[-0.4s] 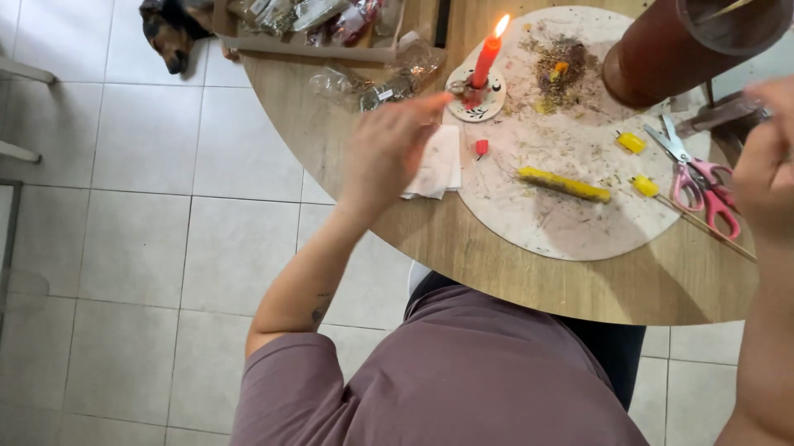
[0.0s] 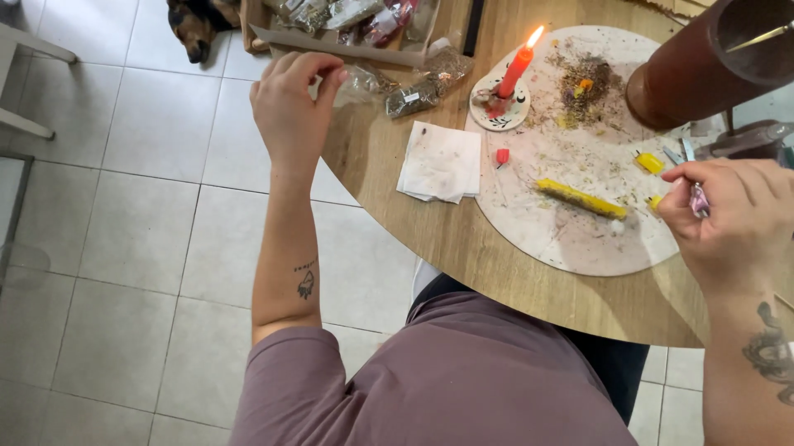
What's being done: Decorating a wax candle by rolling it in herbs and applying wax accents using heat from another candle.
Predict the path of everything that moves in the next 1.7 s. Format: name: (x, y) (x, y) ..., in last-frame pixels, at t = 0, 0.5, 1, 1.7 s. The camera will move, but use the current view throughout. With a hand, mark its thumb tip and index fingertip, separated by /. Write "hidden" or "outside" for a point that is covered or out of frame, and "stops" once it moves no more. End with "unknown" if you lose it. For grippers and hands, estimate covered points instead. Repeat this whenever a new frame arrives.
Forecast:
small clear bag of dried herbs: (351, 11) (357, 8) (503, 119) (609, 191)
left hand: (343, 70)/(339, 68) (346, 22)/(333, 10) (475, 109)/(471, 107) (634, 151)/(624, 160)
right hand: (690, 174)/(672, 178) (660, 177)/(641, 166) (630, 182)/(606, 195) (610, 173)/(601, 165)

